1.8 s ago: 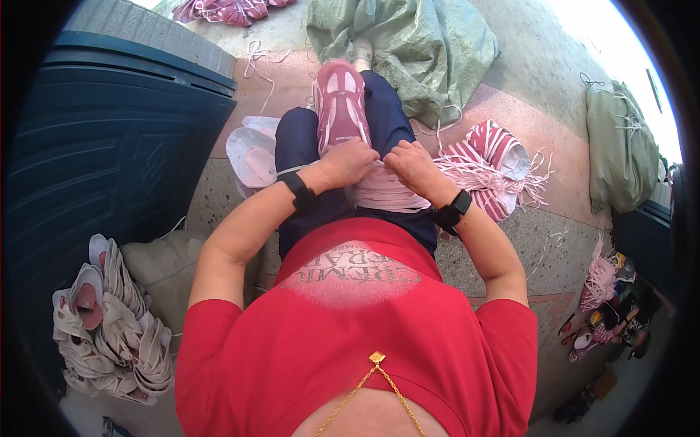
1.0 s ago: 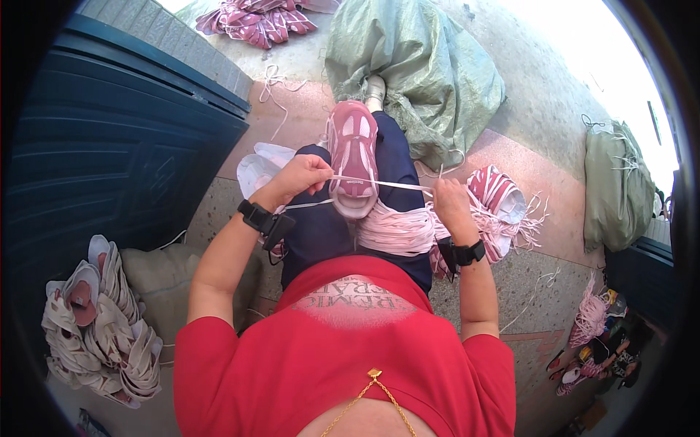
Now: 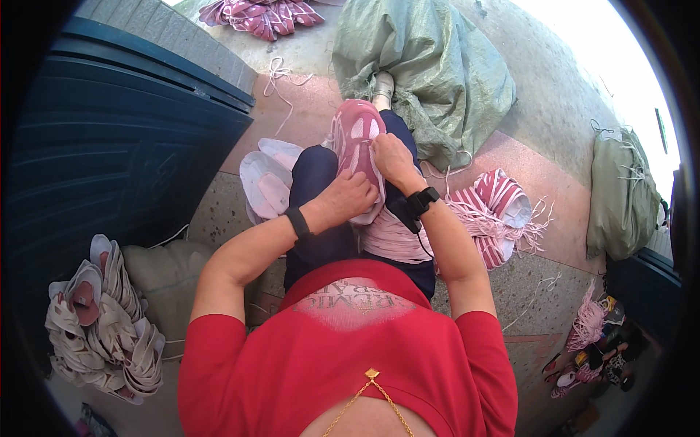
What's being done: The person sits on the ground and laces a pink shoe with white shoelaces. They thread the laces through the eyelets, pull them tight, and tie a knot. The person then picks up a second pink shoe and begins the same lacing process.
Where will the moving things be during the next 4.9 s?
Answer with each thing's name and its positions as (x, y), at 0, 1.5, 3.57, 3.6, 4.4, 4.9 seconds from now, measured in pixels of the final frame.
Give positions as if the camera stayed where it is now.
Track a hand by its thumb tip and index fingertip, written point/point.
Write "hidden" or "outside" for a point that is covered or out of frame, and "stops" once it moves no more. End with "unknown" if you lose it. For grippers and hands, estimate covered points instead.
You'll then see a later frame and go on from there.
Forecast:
pale pinkish-white shoelace: (364, 142) (373, 171) (375, 152) (374, 153) (376, 139) (369, 138)
left hand: (364, 199)/(368, 191) (52, 239)/(52, 235) (341, 137)/(337, 138) (339, 134)/(335, 135) (368, 143)/(373, 146) (368, 145)/(369, 145)
right hand: (374, 142)/(379, 145) (595, 218)/(591, 211) unknown

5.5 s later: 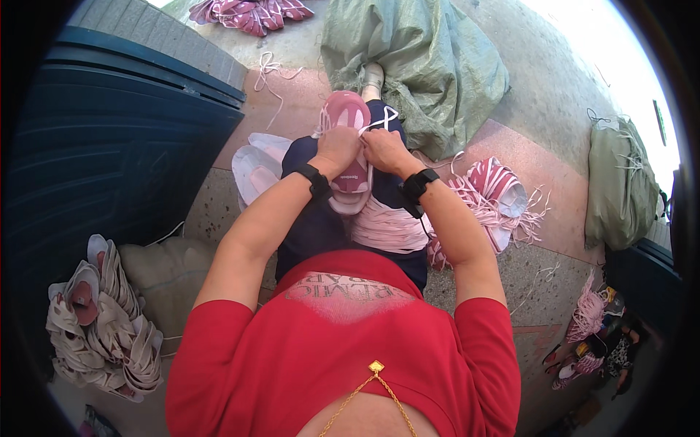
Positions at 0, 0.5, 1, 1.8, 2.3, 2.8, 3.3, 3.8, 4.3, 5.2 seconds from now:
pale pinkish-white shoelace: (361, 131) (361, 130) (331, 138) (345, 123) (351, 134) (332, 119) (349, 143) (332, 146) (331, 134) (346, 153)
left hand: (358, 142)/(351, 139) (353, 145)/(348, 148) (318, 145)/(323, 142) (338, 132)/(334, 133) (342, 146)/(338, 141) (346, 128)/(346, 130) (367, 164)/(363, 157) (387, 170)/(387, 166) (326, 141)/(332, 142) (356, 133)/(351, 130)
right hand: (367, 149)/(366, 143) (361, 150)/(360, 143) (332, 143)/(341, 138) (349, 122)/(356, 130) (352, 139)/(355, 142) (346, 140)/(351, 135) (388, 162)/(393, 171) (379, 159)/(382, 159) (344, 138)/(336, 138) (332, 202)/(329, 201)

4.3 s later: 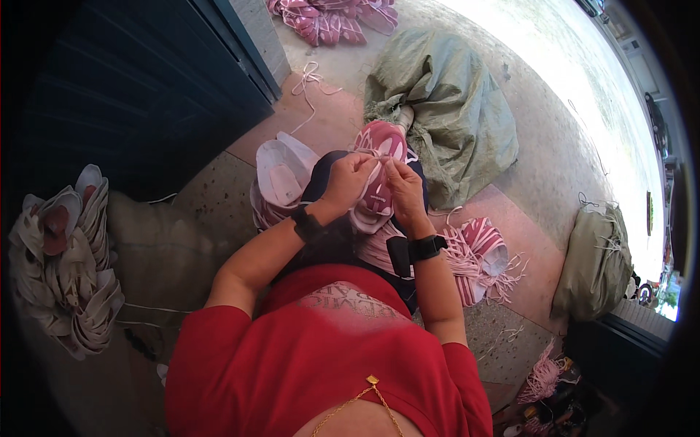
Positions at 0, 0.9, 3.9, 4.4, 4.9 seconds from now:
pale pinkish-white shoelace: (378, 156) (381, 177) (392, 162) (396, 161) (417, 161)
left hand: (374, 161)/(376, 163) (390, 163)/(385, 159) (378, 159)/(375, 161) (392, 151)/(376, 149) (431, 154)/(427, 158)
right hand: (389, 163)/(379, 161) (362, 215)/(358, 214) unknown

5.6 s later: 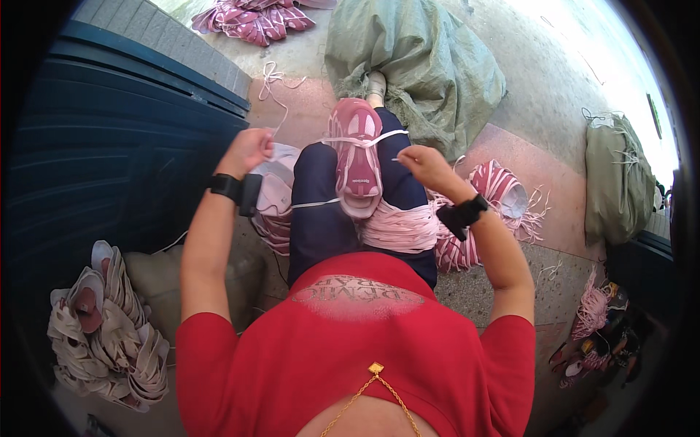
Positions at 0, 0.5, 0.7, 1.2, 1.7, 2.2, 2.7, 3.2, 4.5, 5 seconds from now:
pale pinkish-white shoelace: (358, 142) (360, 143) (357, 142) (359, 142) (363, 143) (362, 144) (369, 140) (365, 141) (378, 149) (376, 149)
left hand: (269, 127)/(269, 133) (338, 154)/(336, 152) (326, 159)/(326, 153) (342, 143)/(336, 144) (350, 147)/(345, 146) (346, 155)/(344, 150) (371, 156)/(365, 154) (367, 164)/(363, 161) (362, 143)/(360, 139) (373, 146)/(364, 142)
right hand: (400, 158)/(401, 156) (382, 151)/(381, 153) (377, 150)/(375, 150) (371, 156)/(382, 155) (377, 155)/(380, 154) (381, 155)/(377, 151) (381, 155)/(379, 152) (374, 163)/(371, 156) unknown

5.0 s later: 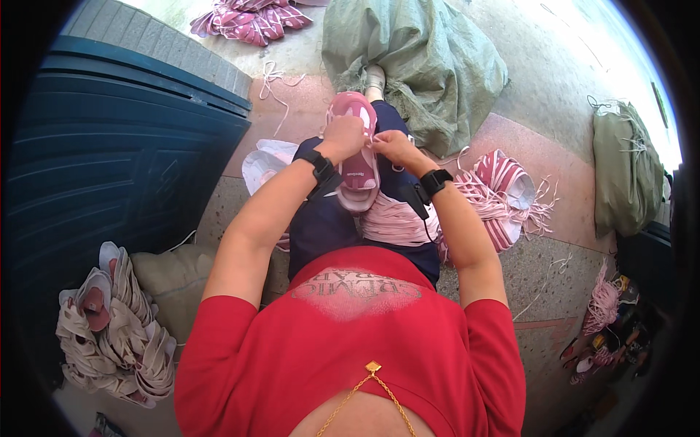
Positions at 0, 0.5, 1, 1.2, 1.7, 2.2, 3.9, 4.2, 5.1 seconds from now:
pale pinkish-white shoelace: (369, 141) (366, 144) (364, 137) (371, 150) (362, 140) (366, 143) (381, 136) (355, 134) (355, 140)
left hand: (366, 138)/(357, 134) (361, 137)/(352, 133) (354, 124)/(348, 121) (372, 137)/(370, 134) (351, 136)/(346, 130) (347, 136)/(342, 133) (379, 144)/(384, 142) (180, 68)/(174, 85) (335, 146)/(340, 151)
right hand: (373, 144)/(376, 152) (370, 155)/(377, 166) (369, 157)/(376, 166) (352, 169)/(365, 173) (384, 148)/(385, 153) (344, 172)/(350, 174) unknown

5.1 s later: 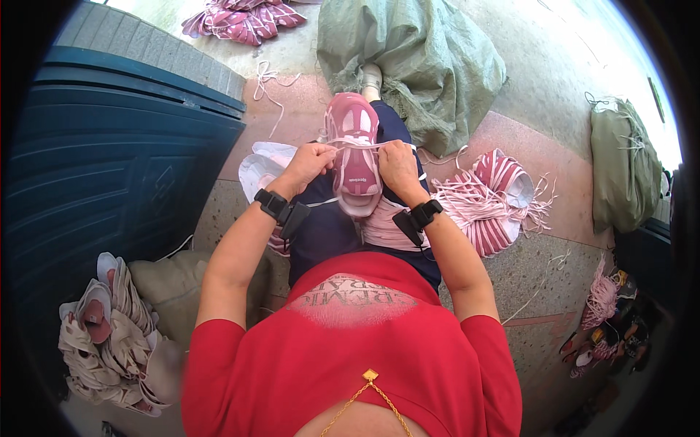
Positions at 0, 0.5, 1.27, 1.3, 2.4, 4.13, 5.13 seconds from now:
pale pinkish-white shoelace: (355, 143) (355, 142) (359, 143) (360, 142) (370, 144) (356, 149) (356, 146)
left hand: (335, 150)/(339, 155) (331, 153)/(329, 154) (342, 150)/(339, 151) (345, 144)/(344, 144) (359, 138)/(361, 130) (228, 64)/(225, 77) (328, 159)/(328, 157)

